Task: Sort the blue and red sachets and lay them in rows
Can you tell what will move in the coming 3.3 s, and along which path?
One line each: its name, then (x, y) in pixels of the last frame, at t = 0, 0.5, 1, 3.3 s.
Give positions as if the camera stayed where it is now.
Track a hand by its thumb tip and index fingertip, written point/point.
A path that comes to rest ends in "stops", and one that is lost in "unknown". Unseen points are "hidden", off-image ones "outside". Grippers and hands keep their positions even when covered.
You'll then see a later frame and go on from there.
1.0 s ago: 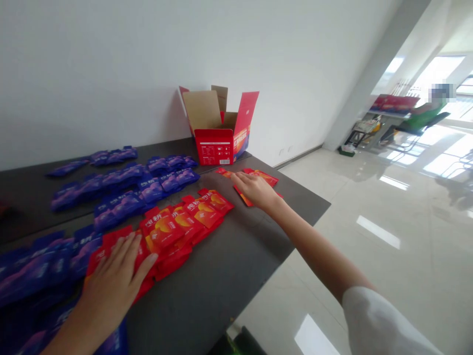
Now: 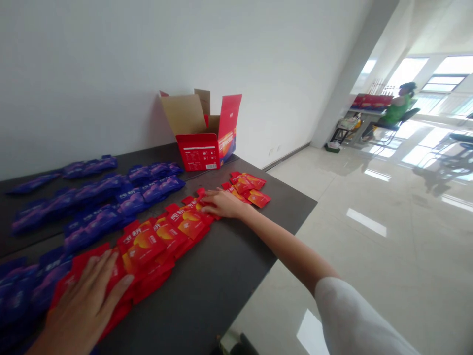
red sachet: (257, 198) (259, 197) (241, 191) (206, 210)
left hand: (111, 286)/(119, 260) (115, 287)/(118, 254) (130, 280)/(120, 255) (145, 251)/(135, 224)
right hand: (202, 210)/(200, 204) (251, 194)/(240, 182) (244, 198)/(237, 194) (252, 206)/(248, 184)

